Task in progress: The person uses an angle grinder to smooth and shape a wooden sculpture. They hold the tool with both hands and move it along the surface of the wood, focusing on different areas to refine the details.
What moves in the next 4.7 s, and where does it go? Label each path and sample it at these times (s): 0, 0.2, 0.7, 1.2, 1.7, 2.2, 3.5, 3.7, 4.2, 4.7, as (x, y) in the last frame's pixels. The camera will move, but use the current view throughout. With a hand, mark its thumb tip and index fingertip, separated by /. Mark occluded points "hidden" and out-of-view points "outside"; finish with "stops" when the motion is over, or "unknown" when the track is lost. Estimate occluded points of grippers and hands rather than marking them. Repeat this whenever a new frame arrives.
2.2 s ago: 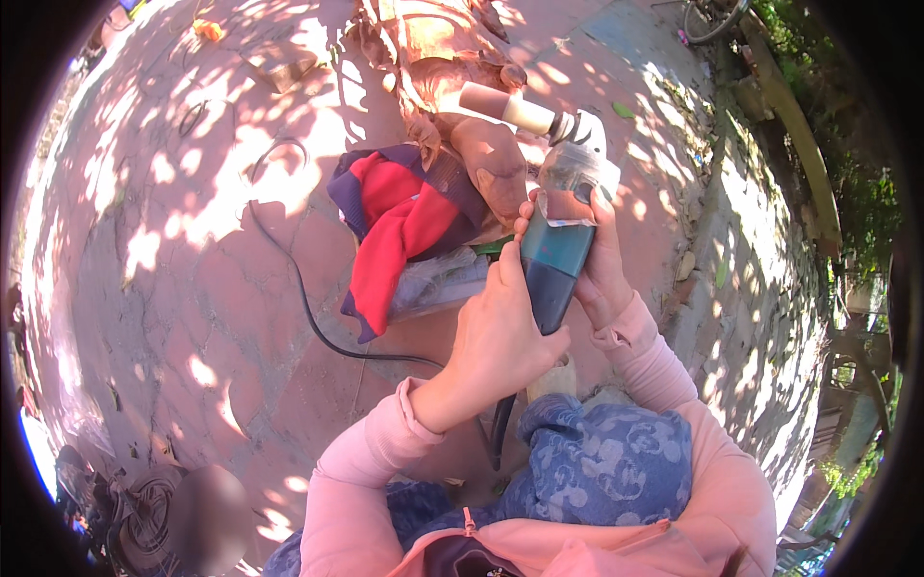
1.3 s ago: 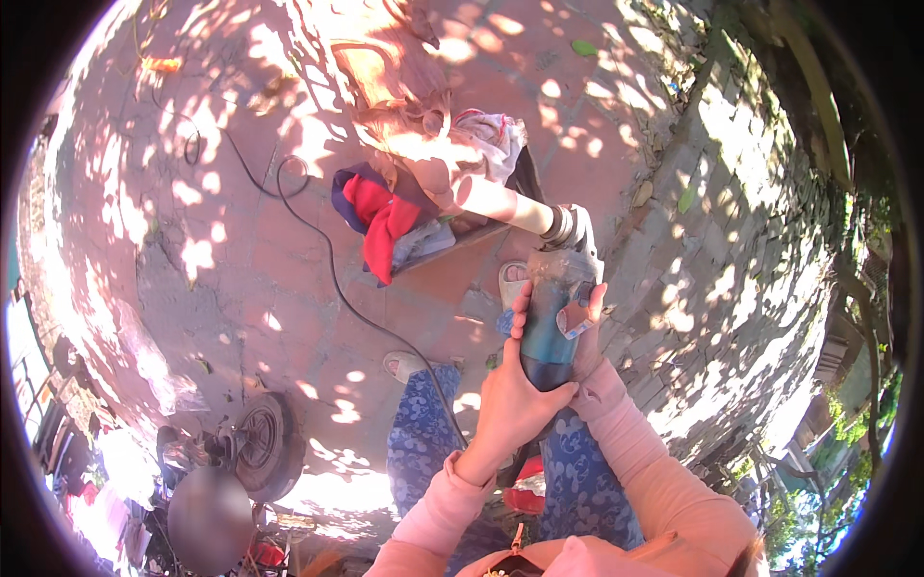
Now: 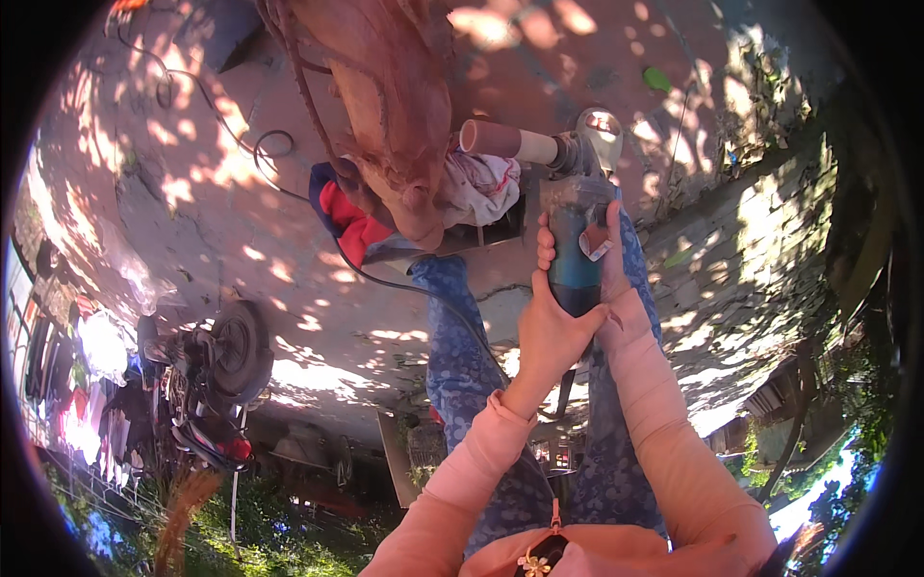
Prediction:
teal angle grinder with sanding drum: (575, 235) (557, 199) (542, 163) (538, 180) (533, 181) (529, 163) (537, 146) (530, 165) (557, 167) (559, 180)
left hand: (606, 309)/(547, 269) (594, 267)/(535, 236) (580, 223)/(522, 202) (583, 234)/(530, 222) (580, 237)/(531, 226) (564, 229)/(524, 205) (575, 221)/(545, 190) (570, 232)/(543, 200) (588, 251)/(547, 208) (589, 258)/(545, 223)
right hand: (621, 195)/(544, 219) (598, 163)/(528, 189) (577, 128)/(512, 157) (568, 139)/(509, 177) (564, 139)/(505, 180) (558, 119)/(496, 158) (560, 100)/(508, 144) (554, 112)/(506, 153) (595, 121)/(522, 154) (595, 138)/(528, 169)

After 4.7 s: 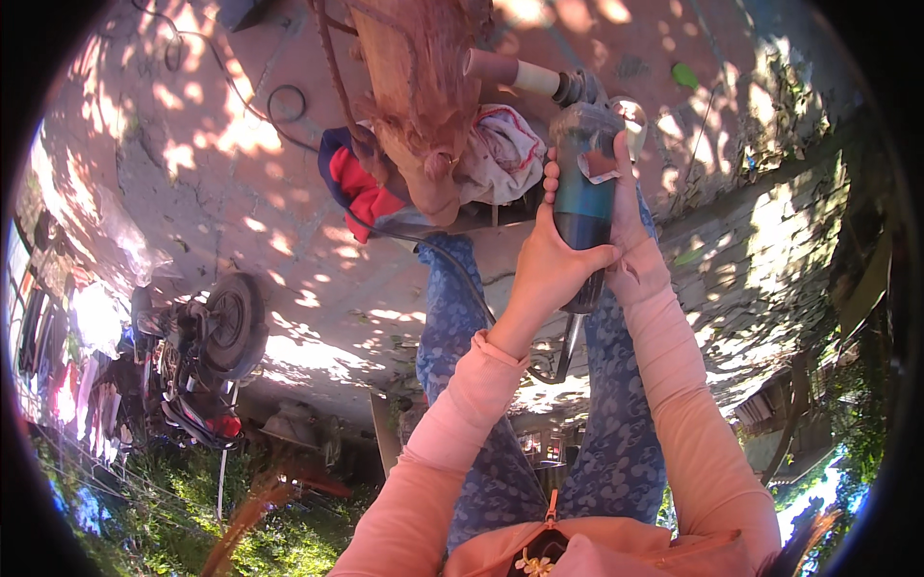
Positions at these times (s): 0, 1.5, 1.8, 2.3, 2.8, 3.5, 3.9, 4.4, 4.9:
teal angle grinder with sanding drum: (586, 169) (616, 206) (612, 204) (606, 199) (605, 195) (557, 139) (559, 157) (552, 141) (537, 137)
left hand: (612, 253)/(566, 213) (658, 567)/(700, 450) (654, 521)/(707, 394) (589, 255)/(566, 212) (585, 226)/(518, 178) (594, 204)/(522, 169) (601, 212)/(533, 178) (591, 203)/(525, 175) (576, 203)/(503, 173)
right hand: (627, 130)/(555, 155) (671, 173)/(586, 179) (667, 172)/(583, 178) (657, 167)/(578, 175) (655, 160)/(575, 168) (591, 103)/(524, 131) (585, 109)/(529, 146) (584, 101)/(519, 135) (576, 106)/(506, 131)

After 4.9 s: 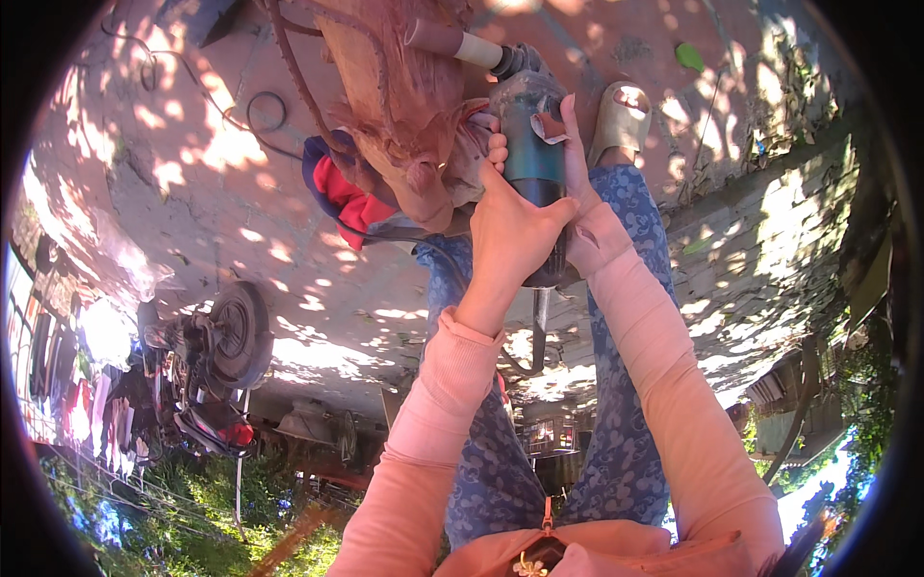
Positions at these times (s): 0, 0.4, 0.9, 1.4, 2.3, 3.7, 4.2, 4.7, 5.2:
teal angle grinder with sanding drum: (531, 134) (526, 135) (528, 147) (535, 167) (548, 169) (557, 160) (549, 160) (532, 142) (524, 141)
left hand: (577, 207)/(497, 175) (573, 208)/(490, 170) (568, 221)/(487, 175) (571, 239)/(498, 185) (591, 239)/(528, 185) (608, 214)/(531, 188) (595, 221)/(524, 193) (575, 219)/(495, 178) (560, 225)/(480, 172)
right hand: (574, 97)/(497, 130) (572, 97)/(494, 128) (572, 104)/(493, 139) (575, 116)/(498, 155) (574, 113)/(515, 158) (586, 104)/(521, 144) (580, 106)/(510, 149) (578, 106)/(498, 138) (575, 107)/(489, 134)

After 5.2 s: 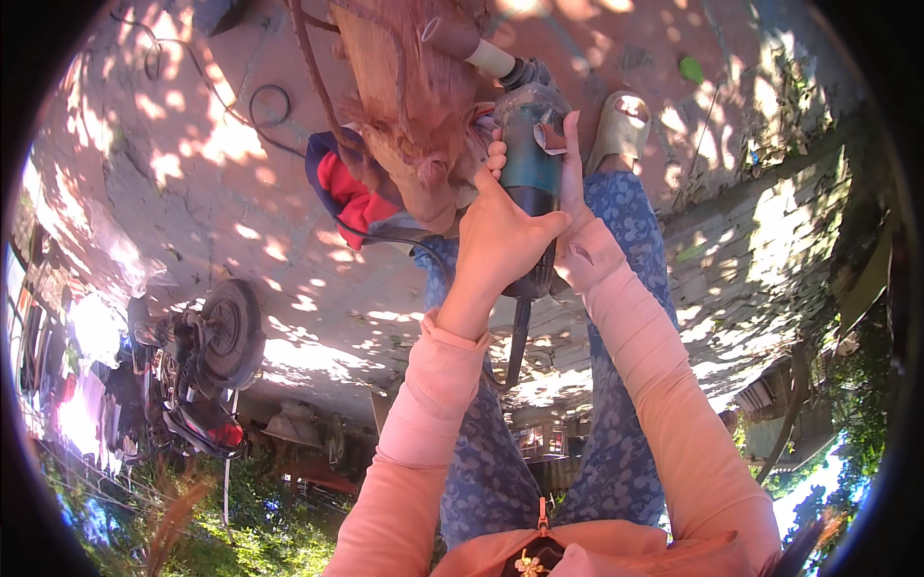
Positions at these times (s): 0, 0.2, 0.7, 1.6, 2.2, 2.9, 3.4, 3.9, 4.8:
teal angle grinder with sanding drum: (531, 143) (533, 171) (558, 173) (582, 156) (581, 130) (578, 146) (571, 161) (624, 227) (510, 506)
left hand: (565, 224)/(486, 171) (570, 243)/(491, 189) (599, 234)/(532, 199) (628, 210)/(564, 181) (635, 183)/(567, 151) (631, 198)/(559, 177) (619, 214)/(545, 186) (634, 331)/(566, 225) (476, 536)/(468, 480)
right hand: (582, 113)/(498, 135) (580, 129)/(502, 157) (589, 120)/(523, 167) (596, 104)/(545, 143) (591, 74)/(542, 117) (591, 96)/(543, 144) (596, 109)/(537, 153) (707, 195)/(587, 187) (566, 523)/(504, 494)

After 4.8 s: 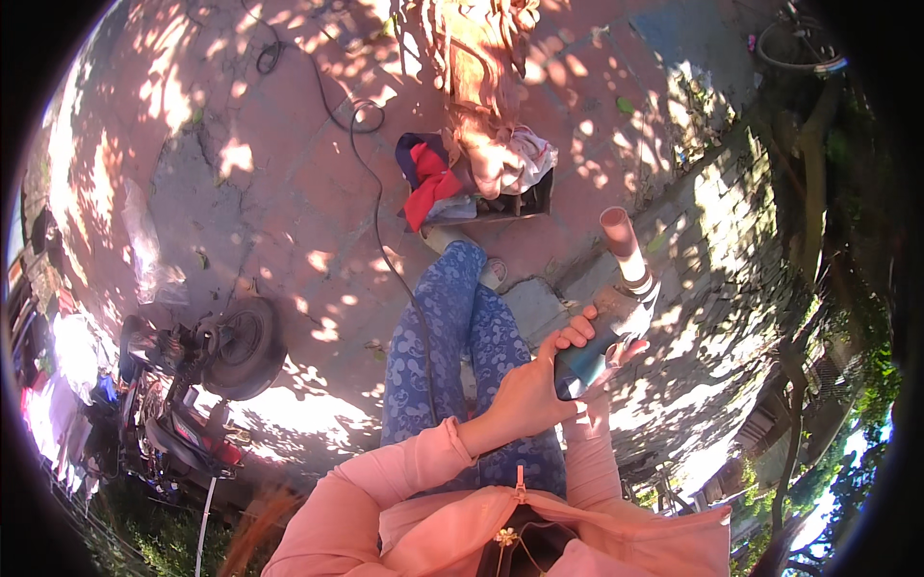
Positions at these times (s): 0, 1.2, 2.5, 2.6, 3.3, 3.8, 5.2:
teal angle grinder with sanding drum: (601, 339) (297, 217) (323, 107) (321, 101) outside (411, 20) (443, 28)
left hand: (577, 407)/(556, 334) (242, 287)/(264, 220) (248, 96)/(297, 76) (245, 86)/(293, 69) outside outside outside/(438, 10)
right hand: (650, 347)/(594, 315) (358, 225)/(298, 182) (348, 164)/(354, 91) (340, 157)/(350, 85) (364, 21)/outside (420, 46)/(420, 18) (456, 33)/(459, 39)

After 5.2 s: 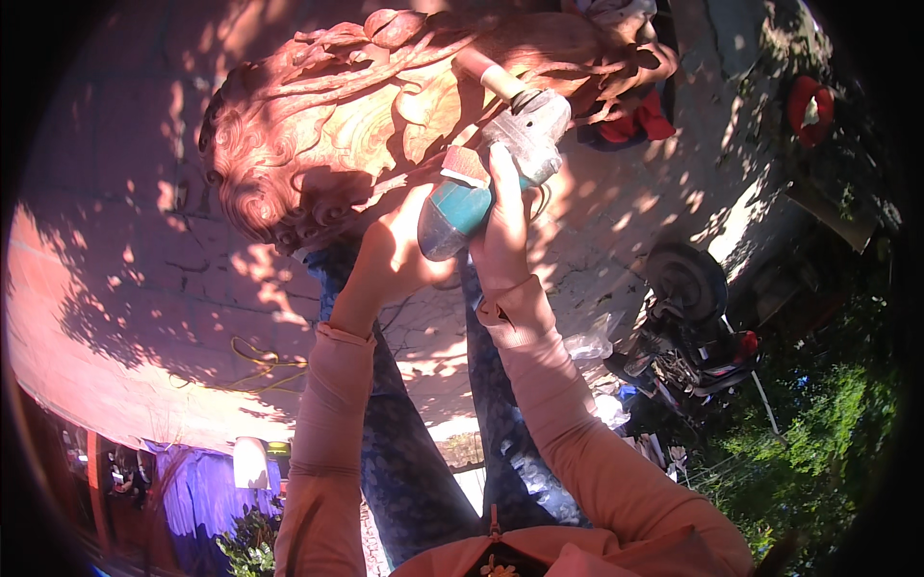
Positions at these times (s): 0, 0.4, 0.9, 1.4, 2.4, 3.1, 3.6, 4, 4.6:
teal angle grinder with sanding drum: (484, 176) (488, 173) (490, 171) (503, 154) (471, 177) (503, 177) (515, 172) (502, 212) (488, 217)
left hand: (456, 257)/(445, 189) (459, 257)/(447, 188) (456, 246)/(448, 186) (454, 236)/(455, 163) (438, 253)/(429, 189) (465, 260)/(450, 189) (480, 255)/(465, 199) (477, 292)/(455, 238) (467, 295)/(444, 246)
right hand: (490, 154)/(489, 140) (504, 151)/(499, 134) (516, 149)/(497, 136) (546, 133)/(516, 118) (509, 153)/(483, 141) (523, 171)/(490, 154) (558, 146)/(508, 140) (538, 182)/(484, 180) (521, 184)/(470, 189)

